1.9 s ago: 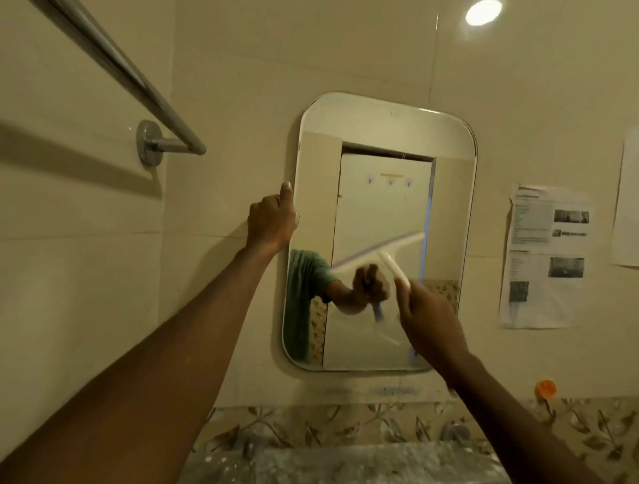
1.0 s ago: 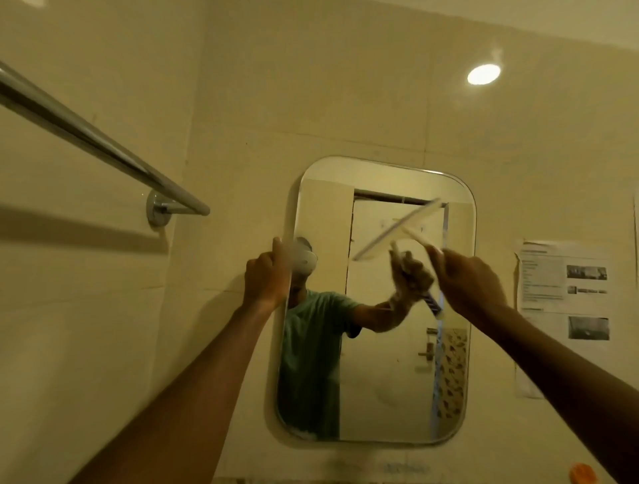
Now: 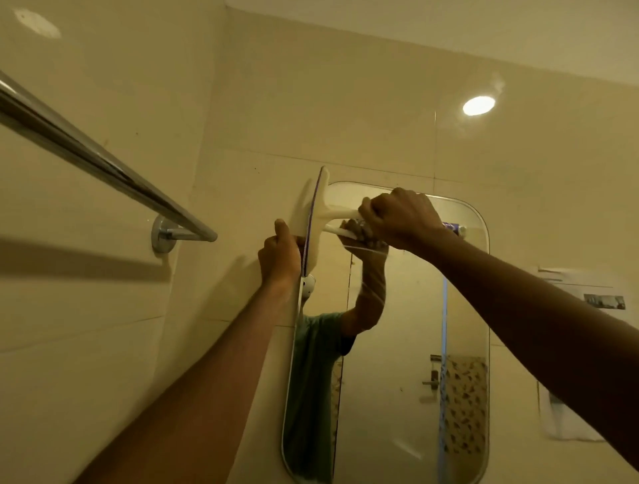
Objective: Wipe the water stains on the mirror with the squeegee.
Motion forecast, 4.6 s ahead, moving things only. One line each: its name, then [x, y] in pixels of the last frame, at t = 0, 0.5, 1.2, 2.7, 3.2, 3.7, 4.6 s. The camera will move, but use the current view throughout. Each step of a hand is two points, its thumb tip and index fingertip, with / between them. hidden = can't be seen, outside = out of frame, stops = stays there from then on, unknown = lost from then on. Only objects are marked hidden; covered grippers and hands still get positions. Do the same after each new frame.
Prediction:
white squeegee with blue striped handle: [347, 214] [448, 232] [447, 227] hidden [419, 371] [450, 416] [438, 438]
left hand: [279, 217]/[302, 239] [283, 220]/[303, 248] [279, 227]/[303, 247] [287, 258]/[289, 278] [285, 298]/[293, 318] [282, 306]/[295, 329] [290, 294]/[293, 324]
right hand: [366, 197]/[382, 223] [470, 219]/[484, 248] [471, 215]/[484, 243] unknown

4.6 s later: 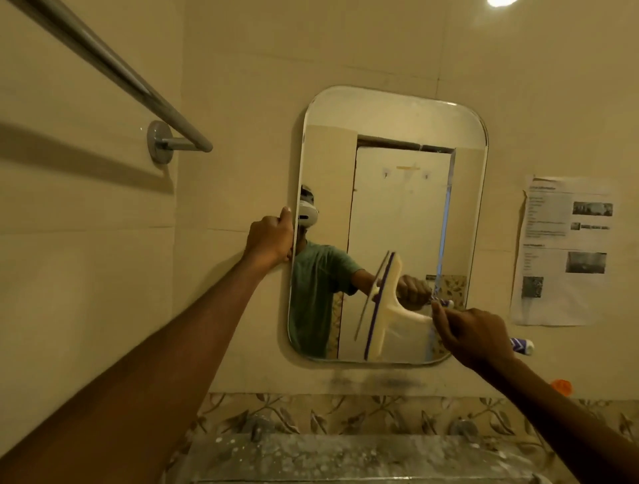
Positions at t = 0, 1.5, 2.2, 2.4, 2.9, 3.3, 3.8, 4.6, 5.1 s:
white squeegee with blue striped handle: [417, 319] [458, 160] [433, 218] [427, 263] [413, 264] [467, 184] [431, 296] [460, 142] [456, 169]
left hand: [288, 204]/[294, 233] [296, 129]/[302, 155] [293, 138]/[304, 165] [292, 154]/[302, 179] [289, 176]/[299, 198] [288, 191]/[296, 209] [286, 195]/[296, 212] [285, 191]/[294, 218] [283, 195]/[291, 212]
right hand: [435, 299]/[439, 329] [452, 158]/[445, 187] [425, 222]/[417, 244] [419, 264]/[411, 286] [406, 272]/[400, 293] [463, 174]/[453, 205] [426, 302]/[416, 324] [456, 128]/[450, 161] [450, 158]/[448, 190]

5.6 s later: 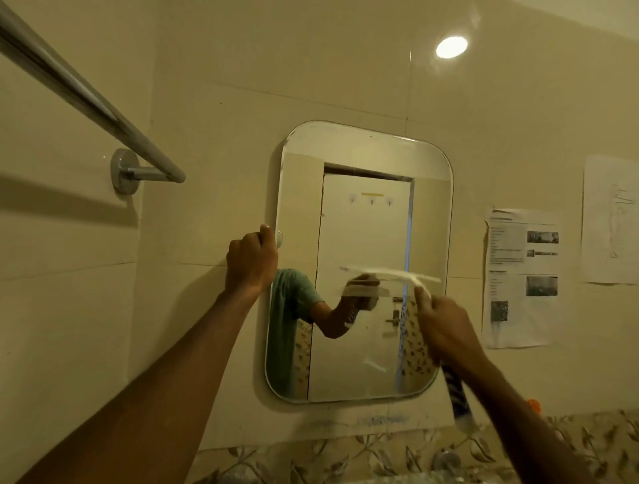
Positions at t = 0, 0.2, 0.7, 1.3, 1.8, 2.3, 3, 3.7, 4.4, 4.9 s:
white squeegee with blue striped handle: [420, 292] [443, 181] [429, 279] [420, 316] [376, 257] [356, 303] [424, 315] [427, 342] [391, 409] [364, 403]
left hand: [263, 225]/[270, 248] [261, 226]/[267, 248] [263, 225]/[272, 247] [264, 236]/[272, 260] [255, 236]/[271, 263] [258, 232]/[270, 269] [261, 256]/[270, 286] [262, 270]/[270, 299] [259, 290]/[269, 319] [258, 288]/[268, 320]
right hand: [415, 286]/[412, 319] [436, 165]/[433, 195] [421, 271]/[421, 306] [413, 317]/[405, 346] [370, 252]/[364, 282] [350, 304]/[343, 330] [422, 311]/[411, 337] [425, 340]/[409, 363] [387, 413]/[372, 445] [360, 408]/[348, 442]

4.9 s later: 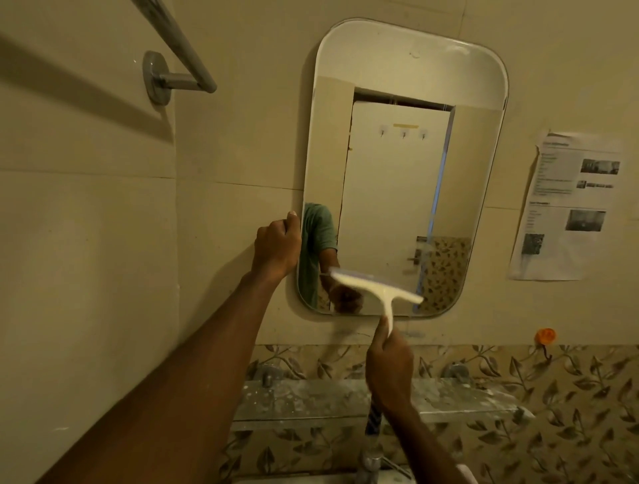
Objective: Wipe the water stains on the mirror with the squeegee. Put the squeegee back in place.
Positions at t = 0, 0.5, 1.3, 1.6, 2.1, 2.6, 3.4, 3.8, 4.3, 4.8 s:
white squeegee with blue striped handle: [387, 315] [365, 279] [391, 321] [399, 272] [403, 314] [396, 321] [343, 311] [385, 330] [437, 348] [512, 373]
left hand: [290, 208]/[300, 239] [286, 200]/[300, 237] [291, 224]/[301, 252] [291, 225]/[300, 252] [288, 223]/[299, 251] [290, 222]/[302, 252] [289, 234]/[301, 256] [292, 243]/[303, 261] [316, 263]/[301, 256] [423, 348]/[405, 325]
right hand: [383, 319]/[371, 345] [360, 286]/[356, 298] [396, 336]/[406, 335] [400, 282]/[402, 283] [397, 316]/[390, 340] [391, 324]/[382, 349] [344, 322]/[350, 334] [387, 341]/[394, 343] [441, 360]/[448, 362] [513, 380]/[514, 396]

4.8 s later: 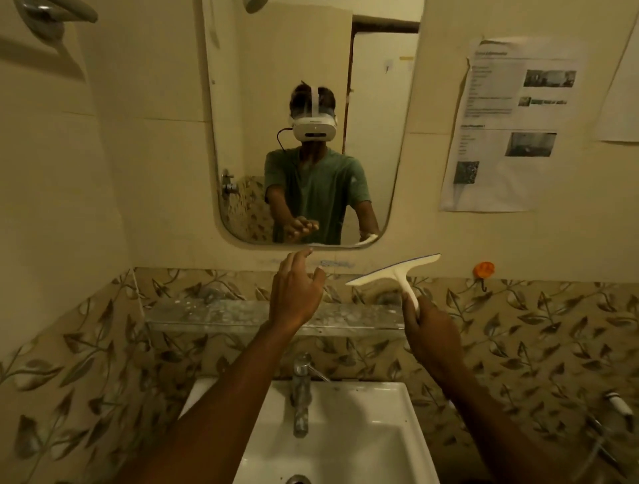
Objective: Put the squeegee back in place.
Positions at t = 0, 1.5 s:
white squeegee with blue striped handle: [409, 293] outside
left hand: [320, 268]/[311, 249] outside
right hand: [405, 298]/[410, 314] outside

